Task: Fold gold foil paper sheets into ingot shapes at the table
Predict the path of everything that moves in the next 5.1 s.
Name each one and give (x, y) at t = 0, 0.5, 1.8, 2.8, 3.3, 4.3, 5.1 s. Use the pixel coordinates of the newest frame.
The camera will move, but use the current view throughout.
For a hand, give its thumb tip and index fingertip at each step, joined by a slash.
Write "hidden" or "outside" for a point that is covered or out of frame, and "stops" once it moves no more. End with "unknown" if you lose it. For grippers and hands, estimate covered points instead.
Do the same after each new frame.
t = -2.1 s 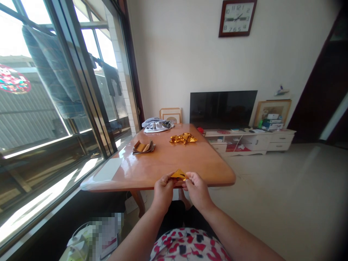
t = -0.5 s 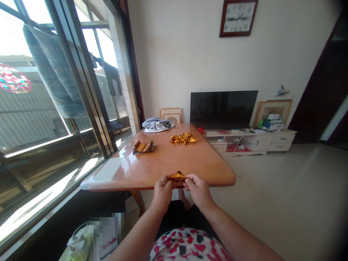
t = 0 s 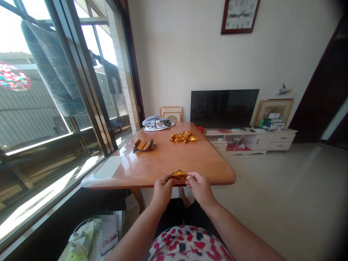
folded gold foil ingot: (179, 175) (181, 178) (182, 174) (181, 176) (178, 170) (179, 146) (177, 145)
left hand: (175, 181)/(177, 173) (175, 178)/(175, 171) (173, 176)/(177, 172) (173, 177)/(178, 175) (170, 167)/(172, 171) (175, 149)/(176, 151) (176, 144)/(179, 147)
right hand: (188, 175)/(186, 175) (189, 175)/(190, 176) (193, 170)/(191, 171) (190, 173)/(190, 173) (186, 172)/(183, 170) (179, 154)/(181, 148) (179, 151)/(178, 146)

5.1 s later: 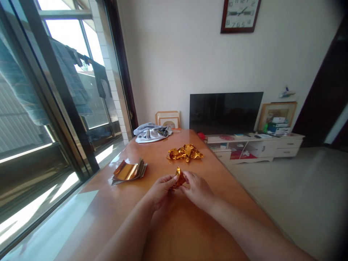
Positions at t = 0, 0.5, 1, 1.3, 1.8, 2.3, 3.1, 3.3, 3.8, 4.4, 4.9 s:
left hand: (178, 178)/(182, 181) (178, 178)/(181, 182) (178, 178)/(181, 183) (178, 179)/(180, 184) (171, 172)/(177, 175) (177, 178)/(179, 173) (178, 180)/(181, 181) (179, 181)/(181, 183) (178, 180)/(179, 181) (174, 175)/(170, 168) (177, 180)/(178, 174)
right hand: (182, 187)/(180, 179) (182, 188)/(180, 181) (183, 187)/(180, 179) (182, 188)/(181, 184) (185, 180)/(182, 183) (185, 183)/(180, 187) (184, 192)/(182, 191) (185, 192)/(183, 192) (183, 191)/(181, 189) (184, 185)/(183, 187) (183, 185)/(180, 189)

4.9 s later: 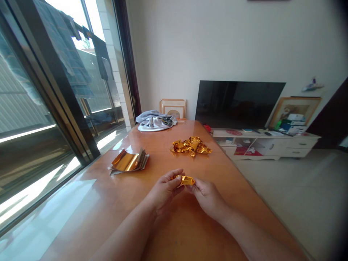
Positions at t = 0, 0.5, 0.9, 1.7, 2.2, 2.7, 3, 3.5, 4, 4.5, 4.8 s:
folded gold foil ingot: (186, 181) (186, 180) (186, 178) (186, 175) (185, 178) (185, 178) (184, 178) (184, 179) (182, 180) (181, 178) (178, 172)
left hand: (182, 178)/(183, 171) (178, 175)/(183, 170) (180, 174)/(183, 167) (181, 182)/(185, 172) (178, 186)/(187, 176) (178, 187)/(187, 176) (176, 186)/(184, 176) (177, 186)/(185, 178) (177, 187)/(185, 182) (173, 182)/(176, 178) (170, 172)/(174, 170)
right hand: (189, 185)/(185, 187) (190, 184)/(184, 181) (197, 174)/(189, 171) (193, 178)/(189, 171) (193, 184)/(186, 174) (192, 185)/(184, 175) (193, 184)/(187, 178) (194, 184)/(189, 182) (192, 184)/(187, 185) (191, 179)/(195, 188) (191, 175)/(191, 180)

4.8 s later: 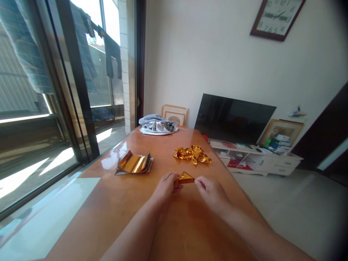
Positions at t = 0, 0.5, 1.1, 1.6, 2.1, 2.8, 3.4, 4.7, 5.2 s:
folded gold foil ingot: (185, 178) (183, 175) (186, 153) hidden hidden hidden hidden hidden hidden
left hand: (178, 177)/(181, 176) (173, 168)/(175, 174) (167, 164)/(166, 168) (161, 162)/(160, 164) (140, 161)/(138, 160) (144, 166)/(143, 165) (142, 165)/(141, 164) (138, 165)/(139, 164) (143, 167)/(141, 170)
right hand: (198, 182)/(197, 187) (193, 177)/(193, 183) (197, 152)/(195, 157) (191, 166)/(191, 173) (191, 175)/(191, 183) (190, 177)/(189, 183) stops

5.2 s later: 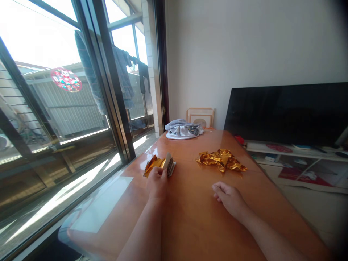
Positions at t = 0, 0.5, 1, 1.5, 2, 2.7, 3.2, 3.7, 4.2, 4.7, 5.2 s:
gold foil sheet with white back: hidden hidden hidden hidden hidden hidden hidden (172, 170) (182, 177) (199, 193) (208, 188)
left hand: (165, 170)/(164, 173) (166, 172)/(166, 171) (165, 171)/(164, 170) (167, 170)/(164, 170) (168, 167)/(164, 166) (170, 176)/(162, 164) (167, 171)/(164, 172) (168, 174)/(165, 171) (170, 175)/(167, 172) (173, 168)/(161, 157) (212, 207)/(214, 191)
right hand: (214, 186)/(216, 195) (214, 187)/(215, 195) (214, 187)/(215, 196) (214, 187)/(214, 194) (211, 191)/(212, 194) (184, 177)/(184, 179) unknown

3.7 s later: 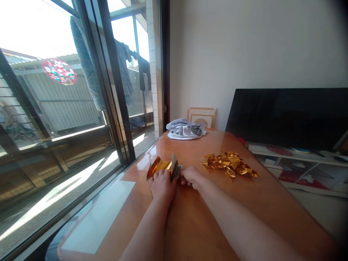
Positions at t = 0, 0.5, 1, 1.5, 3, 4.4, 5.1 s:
gold foil sheet with white back: (178, 173) (191, 182) (211, 202) (223, 197) (234, 195) (230, 199) (229, 199)
left hand: (174, 178)/(171, 175) (177, 180)/(173, 175) (183, 172)/(168, 159) (231, 220)/(231, 201) (223, 185)/(220, 186) (214, 210)/(221, 212) (221, 210)/(223, 215)
right hand: (177, 174)/(178, 175) (200, 190)/(203, 191) (234, 215)/(235, 216) (237, 208)/(235, 208) (250, 194)/(248, 200) (245, 209)/(232, 202) (244, 218)/(247, 225)

